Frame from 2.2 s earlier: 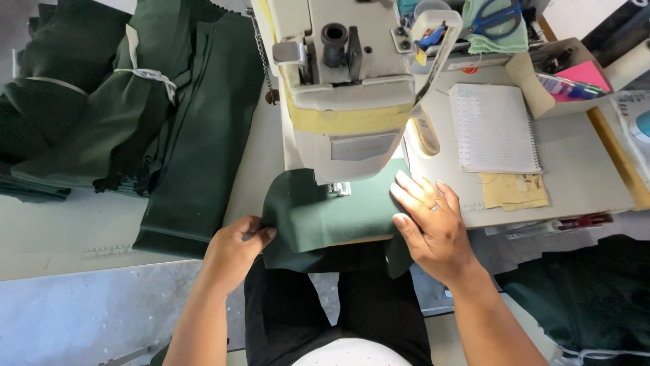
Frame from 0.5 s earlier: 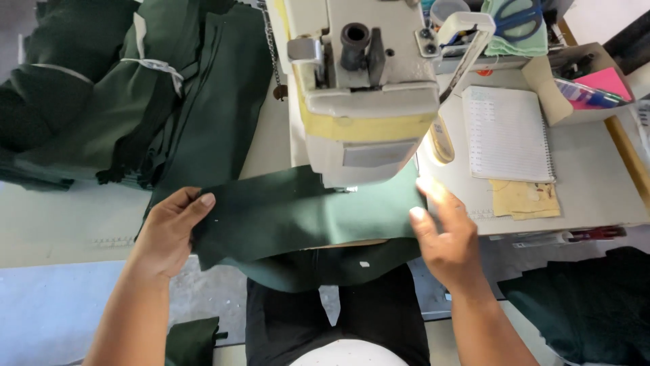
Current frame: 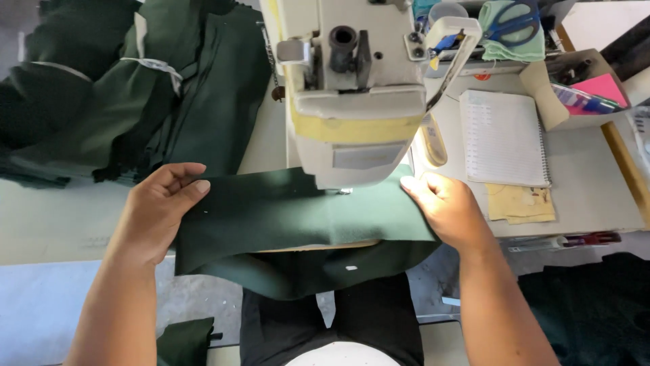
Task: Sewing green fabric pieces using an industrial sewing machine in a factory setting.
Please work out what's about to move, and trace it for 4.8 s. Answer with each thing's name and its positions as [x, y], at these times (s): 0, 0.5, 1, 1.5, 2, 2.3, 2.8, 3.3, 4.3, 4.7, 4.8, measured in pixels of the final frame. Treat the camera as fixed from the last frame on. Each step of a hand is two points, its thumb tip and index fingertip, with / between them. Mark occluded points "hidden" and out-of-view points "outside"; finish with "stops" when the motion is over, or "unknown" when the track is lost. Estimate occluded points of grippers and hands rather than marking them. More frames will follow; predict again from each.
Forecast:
dark green fabric band: [310, 216] [348, 216] [348, 211] [347, 212] [347, 213] [348, 217] [348, 222] [349, 222] [348, 216] [340, 208] [339, 208]
left hand: [202, 183]/[201, 168] [274, 188]/[269, 170] [321, 218]/[322, 196] [322, 217]/[323, 195] [321, 219]/[324, 196] [324, 221]/[327, 197] [325, 225]/[328, 203] [325, 231]/[328, 209] [325, 222]/[326, 198] [347, 245]/[356, 230] [347, 239]/[361, 227]
right hand: [406, 182]/[425, 207] [430, 191]/[450, 178] [369, 204]/[367, 188] [371, 203]/[373, 194] [371, 202]/[366, 184] [365, 204]/[362, 180] [371, 211]/[367, 182] [375, 216]/[372, 190] [376, 198]/[377, 196] [378, 201]/[366, 182] [377, 202]/[363, 182]

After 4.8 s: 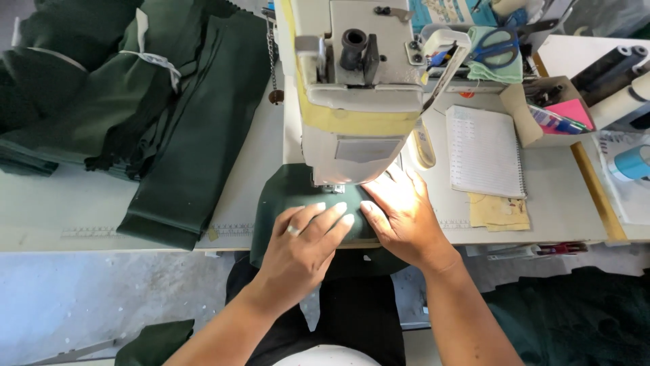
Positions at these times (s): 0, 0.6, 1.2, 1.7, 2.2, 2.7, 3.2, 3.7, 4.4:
dark green fabric band: [330, 200] [242, 284] outside [360, 302] outside outside stops
dark green fabric band: [203, 132] [203, 132] [203, 132] [203, 132] [203, 132] [203, 132] [203, 132] [210, 114] [207, 111]
left hand: [335, 234]/[349, 222] [249, 258]/[262, 249] outside [286, 351]/[292, 337] outside outside [193, 195]/[185, 196] [174, 194]/[173, 198] [208, 198]/[198, 188]
right hand: [365, 197]/[354, 179] outside/[313, 337] [303, 342]/[302, 312] [454, 177]/[450, 162] [260, 250]/[265, 237] [256, 277]/[260, 271] [336, 280]/[336, 274] [335, 271]/[335, 269] [335, 271]/[334, 268]

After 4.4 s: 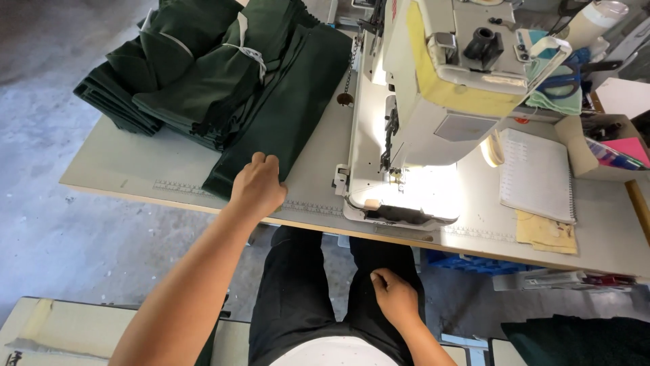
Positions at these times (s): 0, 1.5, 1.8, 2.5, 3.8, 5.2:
dark green fabric band: [284, 112] hidden [322, 285] [354, 323] [381, 217] [367, 211]

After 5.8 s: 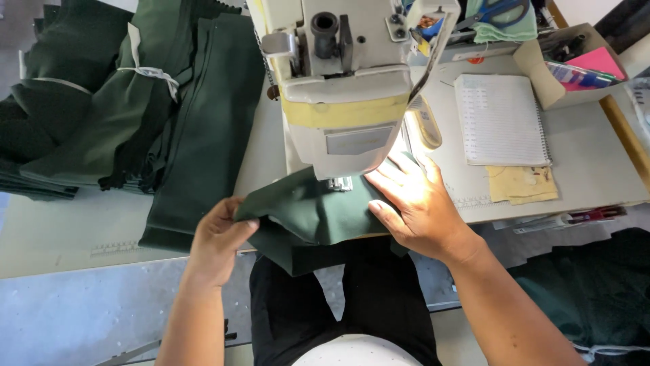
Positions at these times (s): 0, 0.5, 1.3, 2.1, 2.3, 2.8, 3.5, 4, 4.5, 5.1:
dark green fabric band: [320, 213] [315, 211] [305, 205] [317, 209] [348, 207] [347, 204] [335, 207] [335, 208] [335, 209] [340, 212]
left hand: [260, 225]/[252, 219] [256, 232]/[256, 195] [217, 185]/[220, 184] [216, 180]/[218, 177] [261, 174]/[261, 171] [315, 209]/[322, 190] [301, 206]/[309, 186] [300, 208]/[308, 188] [300, 208]/[308, 188] [301, 216]/[313, 195]
right hand: [374, 204]/[365, 175] [372, 205]/[365, 176] [382, 193]/[377, 176] [401, 171]/[420, 194] [440, 166]/[453, 187] [369, 191]/[369, 175] [367, 197]/[363, 175] [362, 198]/[355, 168] [364, 199]/[356, 167] [375, 196]/[362, 173]

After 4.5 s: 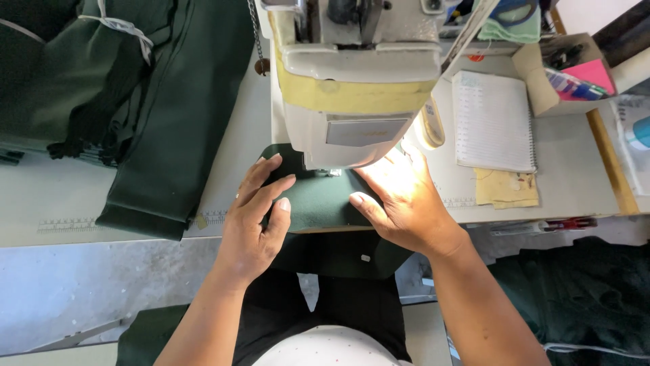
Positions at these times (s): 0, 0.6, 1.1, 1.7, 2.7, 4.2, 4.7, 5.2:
dark green fabric band: [321, 203] [330, 199] [335, 204] [335, 203] [312, 172] [394, 213] [310, 223] outside
left hand: [283, 200]/[293, 178] [283, 209]/[298, 187] [290, 207]/[298, 187] [286, 200]/[295, 183] [329, 217]/[350, 210] [296, 352]/[300, 319] outside outside
right hand: [353, 196]/[347, 160] [364, 193]/[352, 167] [364, 194]/[351, 168] [363, 189]/[355, 171] [357, 191]/[349, 173] [335, 301]/[343, 278] [303, 186]/[305, 172] [149, 303]/[159, 280]

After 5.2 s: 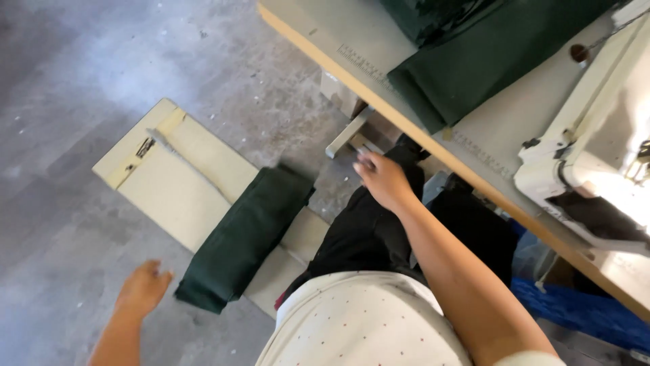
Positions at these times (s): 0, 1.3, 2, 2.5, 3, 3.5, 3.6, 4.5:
dark green fabric band: [482, 56] [509, 36] [560, 65] [463, 257] [504, 247] [466, 260] [475, 279] [529, 209]
left hand: [172, 271]/[157, 262] [466, 111]/[462, 108] [518, 171]/[542, 185] [579, 242]/[630, 237] [596, 270]/[605, 264] [518, 213]/[521, 203] [465, 239]/[463, 230] [556, 100]/[554, 98]
right hand: [357, 164]/[360, 155] [483, 257]/[478, 253] [519, 257]/[565, 226] [568, 254]/[563, 241] [589, 280]/[599, 282] [568, 330]/[576, 346] [599, 339]/[603, 353] outside

